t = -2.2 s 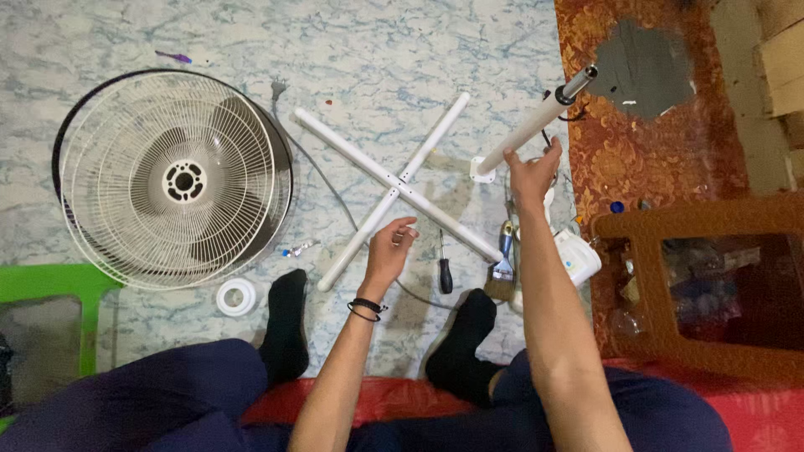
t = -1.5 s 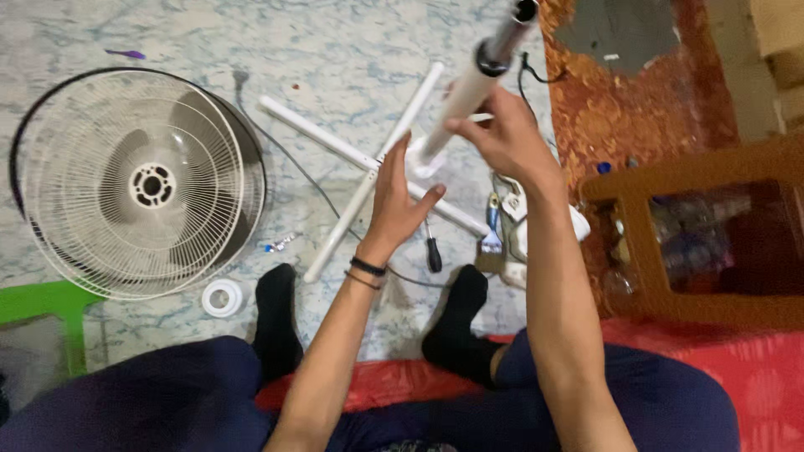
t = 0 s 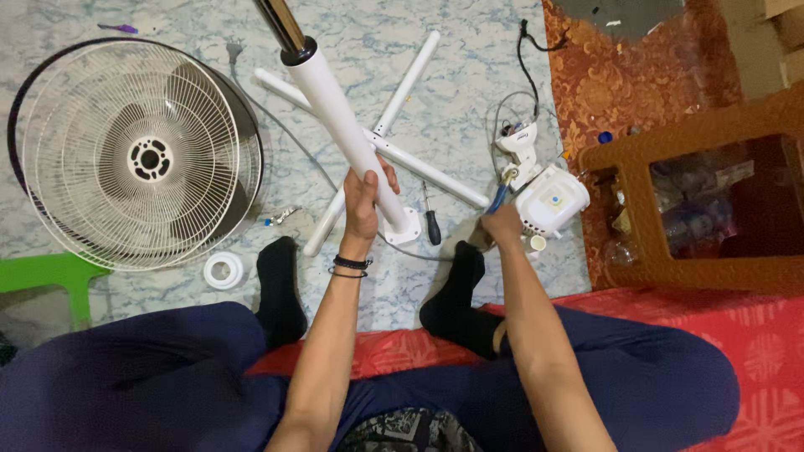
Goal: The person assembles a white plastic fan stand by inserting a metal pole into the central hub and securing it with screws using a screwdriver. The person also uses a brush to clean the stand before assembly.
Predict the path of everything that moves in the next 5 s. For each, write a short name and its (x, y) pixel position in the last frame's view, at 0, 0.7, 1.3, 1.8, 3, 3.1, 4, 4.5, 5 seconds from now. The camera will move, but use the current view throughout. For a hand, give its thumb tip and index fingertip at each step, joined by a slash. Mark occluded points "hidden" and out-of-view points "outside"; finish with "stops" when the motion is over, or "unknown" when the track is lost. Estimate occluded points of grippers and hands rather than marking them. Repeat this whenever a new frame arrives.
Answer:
white fan pole with chrome tube: (337, 116) (318, 141) (282, 131) (273, 131) (320, 103) (310, 103) (305, 104) (302, 99) (307, 96)
blue-handled paintbrush: (495, 206) (458, 195) (440, 194) (433, 190) (423, 214) (424, 217) (445, 199) (444, 211) (444, 208)
left hand: (370, 171)/(384, 166) (382, 177)/(378, 187) (361, 176)/(354, 182) (351, 171)/(348, 181) (364, 160)/(337, 143) (360, 159)/(336, 146) (353, 154)/(334, 141) (354, 157)/(326, 134) (358, 156)/(315, 131)
right hand: (486, 215)/(494, 216) (440, 207)/(447, 202) (423, 208)/(433, 206) (421, 206)/(432, 198) (408, 234)/(403, 205) (409, 237)/(403, 210) (429, 214)/(433, 195) (425, 223)/(425, 202) (419, 225)/(422, 211)

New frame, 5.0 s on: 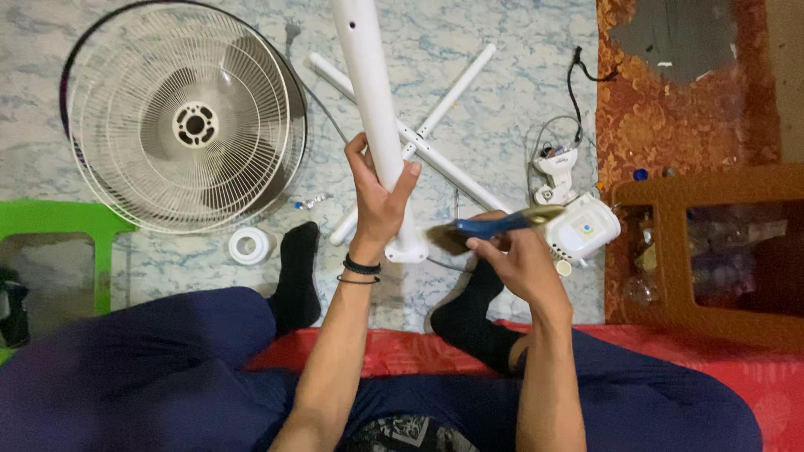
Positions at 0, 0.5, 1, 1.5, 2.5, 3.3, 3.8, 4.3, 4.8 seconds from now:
white fan pole with chrome tube: (373, 94) (372, 98) (388, 97) (393, 106) (370, 100) (355, 98) (342, 104) (391, 115) (411, 139)
blue-handled paintbrush: (487, 227) (458, 232) (465, 236) (431, 263) (436, 256) (464, 235) (422, 262) stops
left hand: (415, 163)/(374, 131) (416, 165)/(376, 133) (428, 170)/(409, 156) (429, 175)/(403, 152) (403, 163)/(401, 148) (398, 158)/(374, 139) (376, 156)/(377, 139) (408, 171)/(401, 145) (423, 181)/(417, 153)
right hand: (462, 241)/(466, 227) (459, 247)/(455, 230) (448, 251)/(443, 234) (436, 266)/(429, 245) (440, 261)/(428, 241) (461, 253)/(467, 244) (417, 274)/(428, 266) (421, 272)/(436, 262) (411, 193)/(423, 149)

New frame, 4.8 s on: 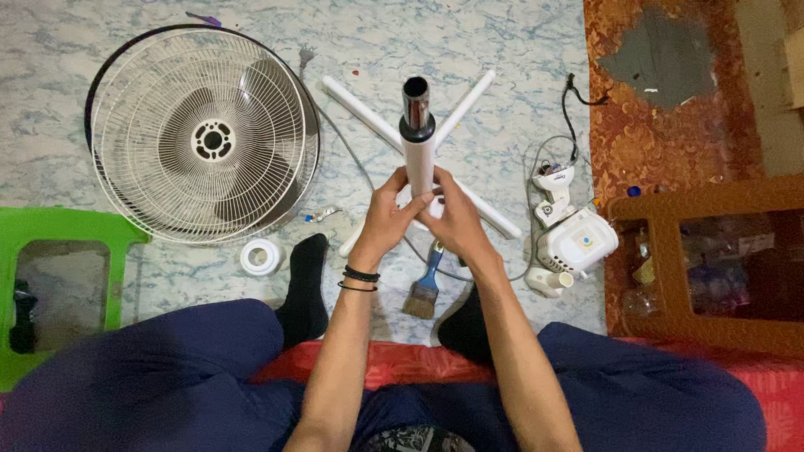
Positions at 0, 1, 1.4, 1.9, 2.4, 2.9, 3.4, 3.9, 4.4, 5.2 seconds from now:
white fan pole with chrome tube: (418, 157) (461, 170) (447, 183) (447, 184) (446, 183) (478, 127) (462, 108) (459, 97) (455, 100) (451, 104)
left hand: (430, 196)/(423, 170) (387, 210)/(385, 208) (393, 227)/(389, 225) (393, 228)/(390, 219) (392, 219)/(391, 208) (392, 202)/(392, 191) stops
right hand: (418, 208)/(429, 167) (434, 195)/(447, 181) (426, 203)/(437, 190) (421, 213)/(444, 190) (424, 205)/(449, 182) (447, 144)/(466, 129) (435, 128)/(452, 110) (426, 118)/(450, 106) (423, 123)/(445, 111) (422, 126)/(442, 116)

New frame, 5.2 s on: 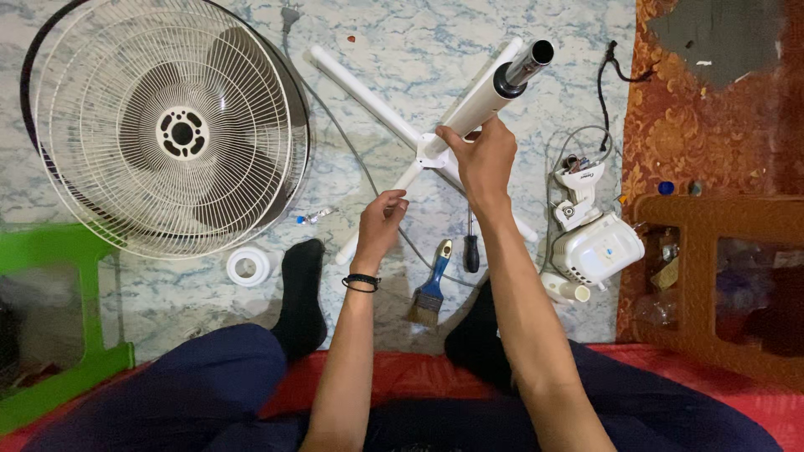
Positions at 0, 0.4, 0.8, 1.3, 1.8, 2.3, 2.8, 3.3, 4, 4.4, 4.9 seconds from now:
white fan pole with chrome tube: (479, 104) (477, 105) (480, 102) (476, 106) (475, 105) (472, 105) (472, 104) (472, 103) (473, 103) (492, 137) (492, 137)
left hand: (404, 204)/(404, 193) (406, 203)/(406, 192) (407, 204)/(407, 193) (407, 205)/(408, 194) (411, 207)/(414, 193) (417, 195)/(411, 162) (418, 197)/(414, 164) (417, 198)/(414, 164) (419, 196)/(414, 165) (428, 178)/(419, 146) (419, 176)/(409, 144)
right hand: (440, 130)/(466, 118) (437, 133)/(464, 122) (437, 132)/(463, 119) (436, 134)/(462, 121) (436, 133)/(461, 118) (434, 131)/(457, 118) (433, 133)/(455, 121) (430, 133)/(454, 124) (430, 139)/(467, 110) (450, 166)/(505, 111) (439, 189)/(500, 133)

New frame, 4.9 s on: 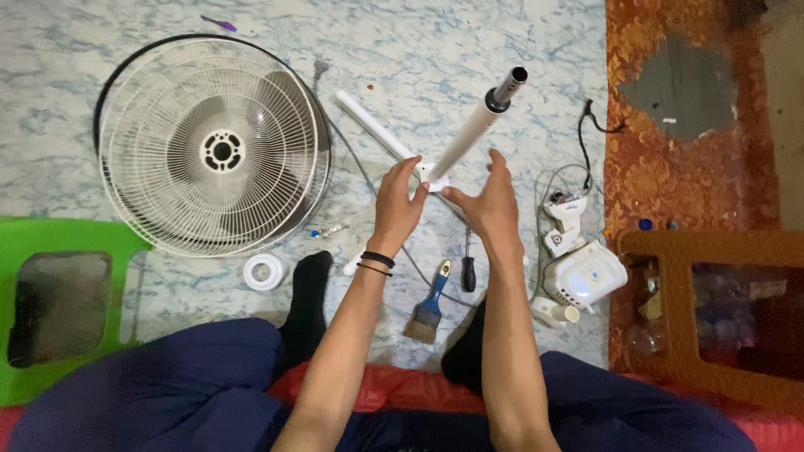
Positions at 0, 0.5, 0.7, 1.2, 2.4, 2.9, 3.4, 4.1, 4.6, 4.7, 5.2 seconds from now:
small metal screw: hidden hidden hidden hidden hidden (421, 255) (425, 241) (433, 216) (431, 218) (430, 220) (435, 231)
left hand: (425, 185)/(418, 158) (267, 186)/(264, 175) (143, 235)/(139, 224) outside (363, 239)/(363, 235) (437, 254)/(436, 252) (436, 226)/(441, 221) (423, 220)/(430, 212) (423, 221)/(430, 214) (424, 221)/(429, 214) (431, 231)/(437, 226)
right hand: (442, 194)/(494, 150) (285, 220)/(293, 210) (190, 252)/(200, 235) (149, 300)/(159, 281) (464, 219)/(464, 220) (457, 275)/(474, 268) (479, 265)/(470, 263) (480, 263)/(473, 254) (479, 264)/(475, 253) (478, 264)/(477, 251) (479, 267)/(478, 282)

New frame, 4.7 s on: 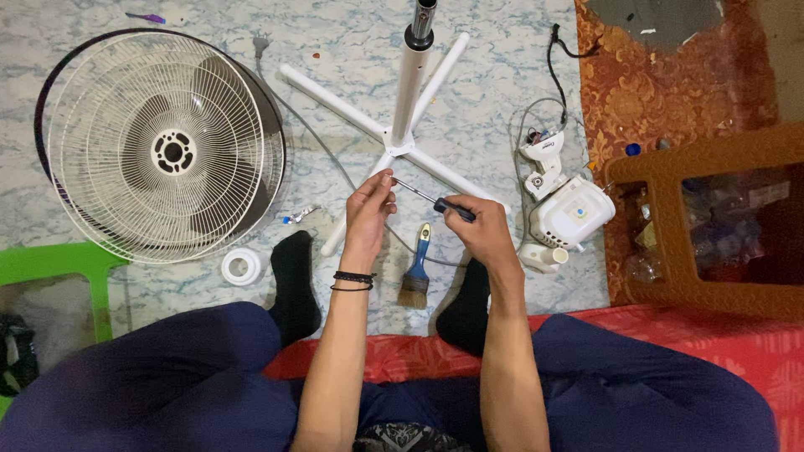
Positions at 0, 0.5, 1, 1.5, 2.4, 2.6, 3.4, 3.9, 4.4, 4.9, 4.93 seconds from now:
white fan pole with chrome tube: (411, 79) (411, 79) (411, 79) (411, 79) (414, 66) (414, 66) (414, 67) (411, 63) (403, 59) stops
black-handled screwdriver: (438, 203) (443, 211) (454, 194) (452, 162) (445, 142) (442, 139) (431, 133) (421, 126) (416, 124) stops
small metal screw: (393, 178) (403, 189) (415, 175) (415, 150) (415, 137) (414, 137) hidden hidden hidden hidden hidden
left hand: (386, 180)/(393, 173) (397, 189)/(405, 184) (399, 191)/(410, 185) (389, 137)/(377, 113) (414, 131)/(402, 111) (415, 133)/(403, 112) (415, 134)/(404, 110) (395, 142)/(397, 104) (389, 166)/(385, 143) stops
right hand: (449, 213)/(447, 200) (452, 217)/(454, 232) (464, 200)/(462, 194) (462, 168)/(462, 163) (450, 148)/(452, 143) (447, 144)/(449, 140) (433, 139)/(436, 133) (421, 138)/(429, 116) (410, 131)/(422, 121) (411, 128)/(428, 114) (410, 129)/(425, 113)

